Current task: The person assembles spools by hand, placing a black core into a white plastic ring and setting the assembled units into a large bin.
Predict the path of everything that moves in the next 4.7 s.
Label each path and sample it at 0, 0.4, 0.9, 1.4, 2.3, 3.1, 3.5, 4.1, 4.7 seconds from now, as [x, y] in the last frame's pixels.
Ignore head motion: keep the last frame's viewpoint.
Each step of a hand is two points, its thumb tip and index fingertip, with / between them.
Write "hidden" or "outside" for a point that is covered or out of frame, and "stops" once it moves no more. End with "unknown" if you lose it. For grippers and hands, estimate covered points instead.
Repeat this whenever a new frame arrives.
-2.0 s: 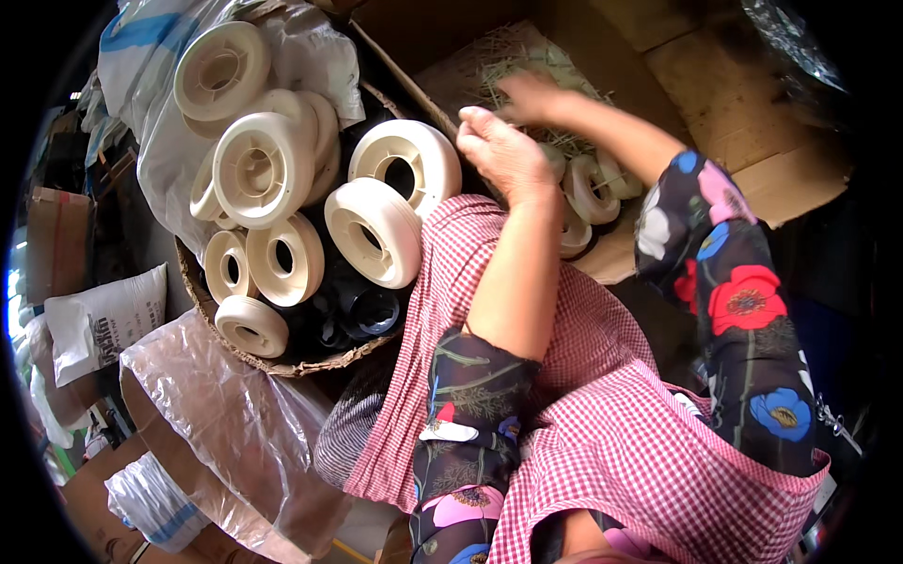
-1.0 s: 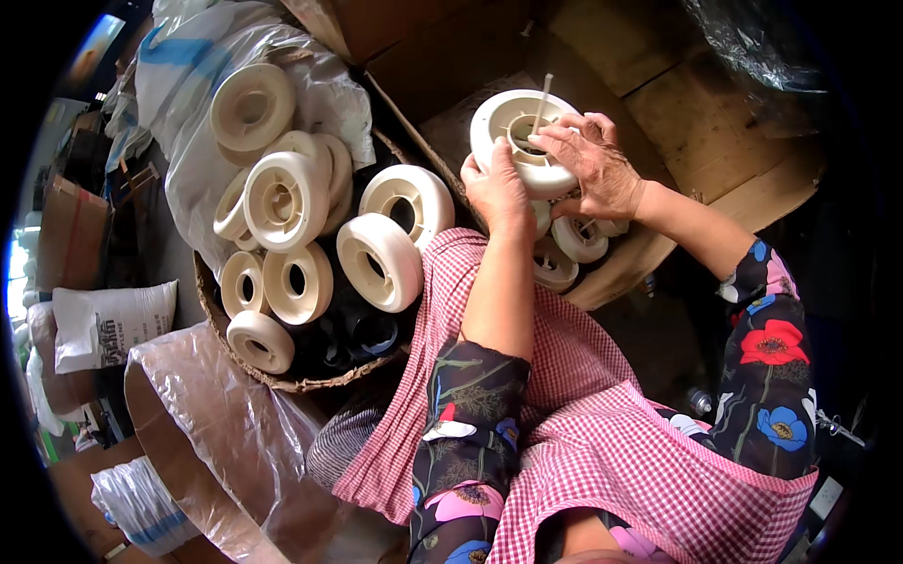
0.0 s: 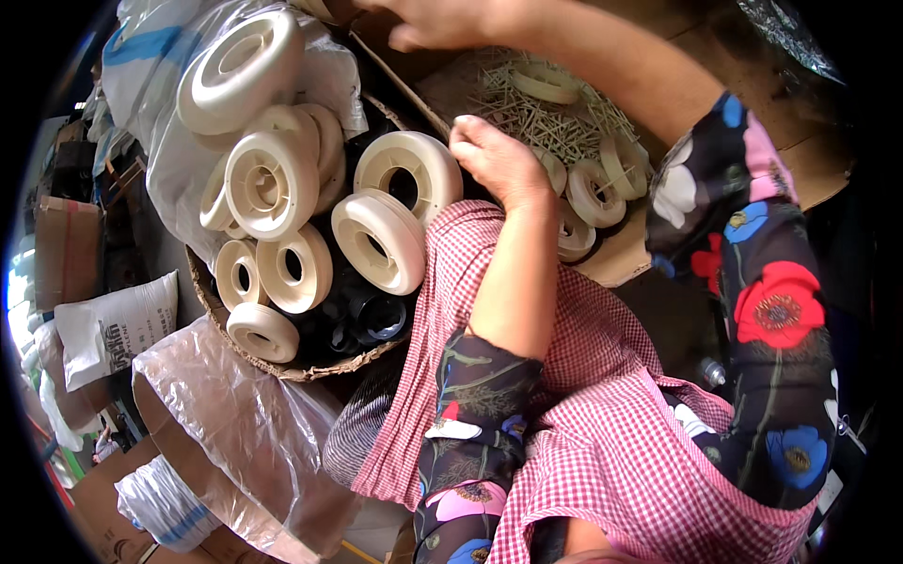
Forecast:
white plastic ring: [241, 70] [311, 132] stops
white plastic ring: hidden hidden [531, 102] [535, 118] [567, 97] [396, 371] [309, 361] [333, 365] [340, 354]
thin white plastic sprue: hidden hidden [568, 81] [559, 87] [564, 37] [607, 334] hidden hidden hidden
left hand: [448, 119]/[461, 118] [484, 101]/[489, 111] [516, 92]/[485, 106] [532, 107]/[505, 111] [516, 112]/[550, 94] [354, 387]/[367, 347] [291, 391]/[293, 363] [314, 391]/[316, 368] [320, 381]/[321, 357]
right hand: [401, 30]/[375, 0] [532, 192]/[535, 169] [579, 162]/[560, 118] [563, 197]/[548, 147] [634, 72]/[574, 77] [615, 353]/[603, 328] outside unknown

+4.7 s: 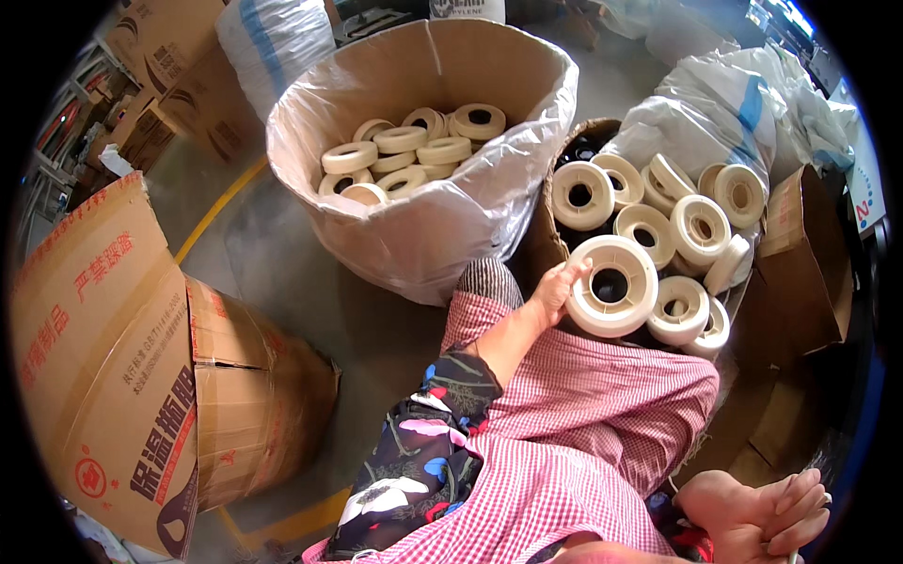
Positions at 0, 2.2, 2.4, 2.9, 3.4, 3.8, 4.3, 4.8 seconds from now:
white plastic ring: [611, 285] [632, 296] [630, 296] [629, 297] [624, 287] [584, 243] [641, 259] [681, 229]
left hand: [585, 263]/[593, 263] [612, 268]/[615, 271] [610, 267]/[612, 270] [609, 269]/[613, 271] [601, 263]/[603, 263] [559, 226]/[558, 224] [626, 228]/[627, 231] [609, 323]/[620, 308]

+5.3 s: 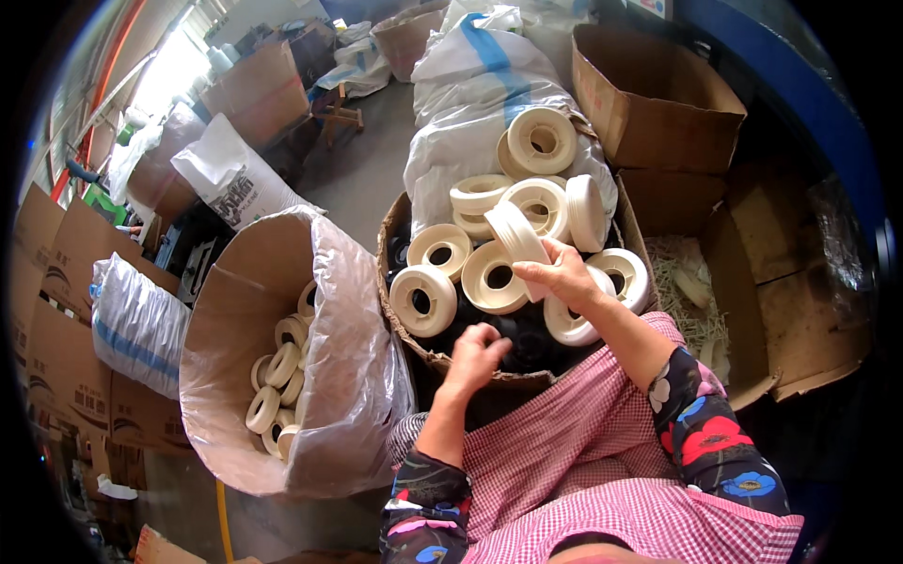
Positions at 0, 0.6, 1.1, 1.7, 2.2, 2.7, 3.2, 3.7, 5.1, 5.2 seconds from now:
white plastic ring: [586, 213] [586, 213] [586, 213] [586, 213] [586, 213] [586, 213] [586, 213] [586, 213] [499, 293] [500, 292]
white plastic ring: [519, 248] [490, 301] [491, 299] [480, 301] [478, 312] [490, 305] [494, 307] [496, 306] [292, 382] [292, 382]
black threaded core: [497, 336] [459, 304] [461, 306] hidden hidden [464, 307] [470, 309] [473, 310] [294, 383] [294, 383]
left hand: [503, 345]/[497, 339] [488, 311]/[462, 276] [491, 316]/[466, 282] [474, 305]/[469, 281] [451, 297]/[480, 288] [482, 307]/[477, 286] [491, 316]/[479, 288] [493, 317]/[479, 285] [489, 300]/[481, 299] [490, 303]/[480, 297]
right hand: [517, 266]/[514, 251] [503, 296]/[489, 281] [504, 296]/[488, 269] [505, 316]/[483, 274] [517, 323]/[479, 309] [500, 312]/[486, 280] [502, 277]/[492, 282] [501, 284]/[499, 307] [514, 265]/[495, 278] [514, 264]/[494, 277]

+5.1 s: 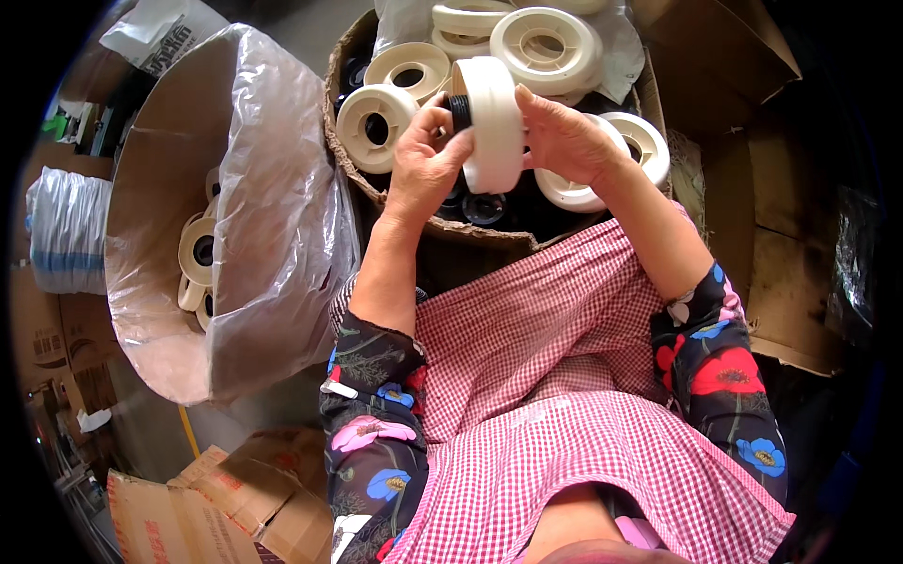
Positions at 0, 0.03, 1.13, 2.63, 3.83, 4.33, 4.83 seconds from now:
white plastic ring: [490, 124] [491, 124] [483, 118] [490, 133] [511, 160] [157, 107] hidden
black threaded core: [459, 113] [461, 114] [449, 124] [472, 131] [492, 161] hidden hidden
left hand: [476, 131]/[464, 128] [477, 133]/[463, 125] [487, 128]/[457, 87] [503, 148]/[480, 110] [511, 183]/[496, 124] [335, 124]/[371, 97] [490, 211]/[482, 198]
right hand: [525, 88]/[487, 105] [525, 87]/[486, 103] [515, 135]/[487, 81] [498, 109]/[483, 104] [499, 138]/[485, 137] [524, 54]/[531, 43] [532, 74]/[551, 44]

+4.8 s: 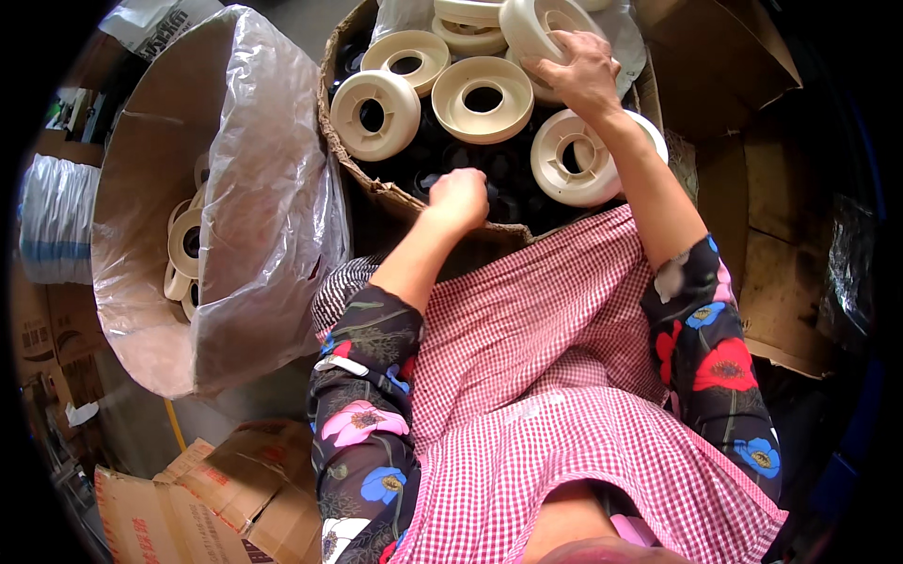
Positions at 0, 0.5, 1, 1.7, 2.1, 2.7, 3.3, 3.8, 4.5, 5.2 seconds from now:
white plastic ring: [550, 31] [482, 108] [473, 109] [476, 115] [410, 80] [187, 258] stops
white plastic ring: [483, 100] [483, 100] [483, 100] [483, 100] [489, 100] [464, 88] [484, 78] [476, 114] [468, 114] [466, 114]
black threaded core: hidden [455, 98] [447, 113] [446, 114] [420, 63] [193, 267] hidden hidden hidden hidden
black threaded core: hidden hidden hidden hidden hidden hidden [417, 110] [449, 106] [438, 114] [430, 114]
left hand: [483, 203]/[475, 190] [466, 120]/[448, 101] [459, 105]/[458, 86] [474, 122]/[457, 85] [370, 91]/[383, 64] [437, 187]/[420, 176] [450, 108]/[443, 88] [468, 123]/[441, 91] [452, 108]/[446, 92] [455, 113]/[441, 85]
right hand: [532, 66]/[552, 38] [519, 72]/[477, 86] [505, 118]/[481, 80] [502, 96]/[499, 128] [498, 100]/[506, 94] [487, 95]/[486, 86] [525, 42]/[510, 52] [477, 90]/[467, 85] [478, 87]/[459, 81] [503, 86]/[517, 112]

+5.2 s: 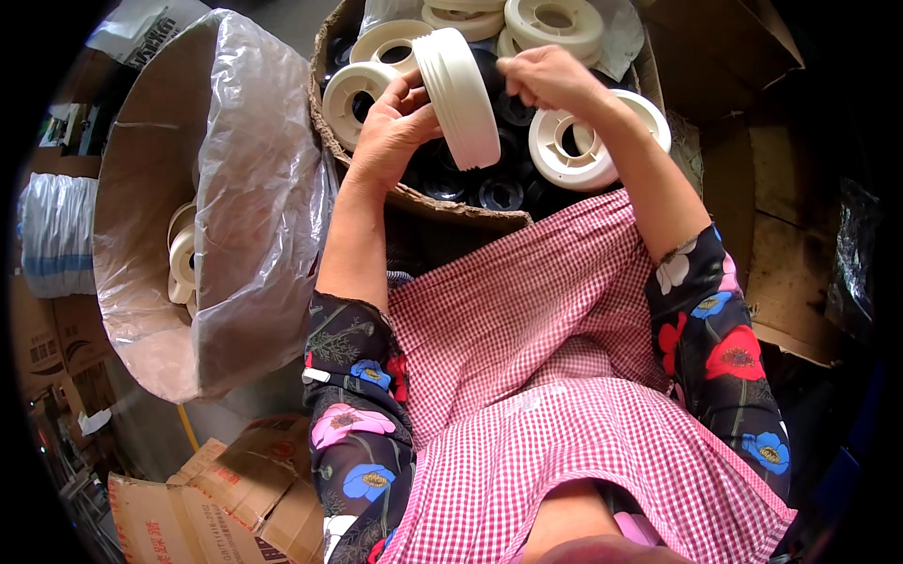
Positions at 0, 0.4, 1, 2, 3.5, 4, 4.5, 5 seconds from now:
white plastic ring: [457, 99] [133, 133] hidden hidden hidden hidden hidden hidden
white plastic ring: [577, 141] [577, 138] [559, 124] [487, 90] [167, 83] [178, 303] hidden hidden
white plastic ring: [636, 131] [636, 131] [636, 131] [636, 131] [623, 132] [570, 108] [499, 88] [484, 104]
black threaded core: hidden hidden [440, 124] [455, 88] [169, 124] [184, 305] hidden hidden
black threaded core: hidden hidden hidden hidden hidden [455, 163] [453, 85] hidden
left hand: [449, 98]/[435, 72] [218, 121]/[257, 60] [468, 159]/[467, 148] [481, 98]/[455, 69] [236, 108]/[279, 58] [455, 177]/[447, 163] [480, 103]/[461, 91] [436, 77]/[474, 87]
right hand: [499, 69]/[515, 95] [542, 163]/[568, 146] [535, 156]/[551, 140] [508, 80]/[487, 67] [571, 135]/[596, 128] [539, 126]/[555, 112] [513, 66]/[489, 80] [517, 170]/[500, 128]

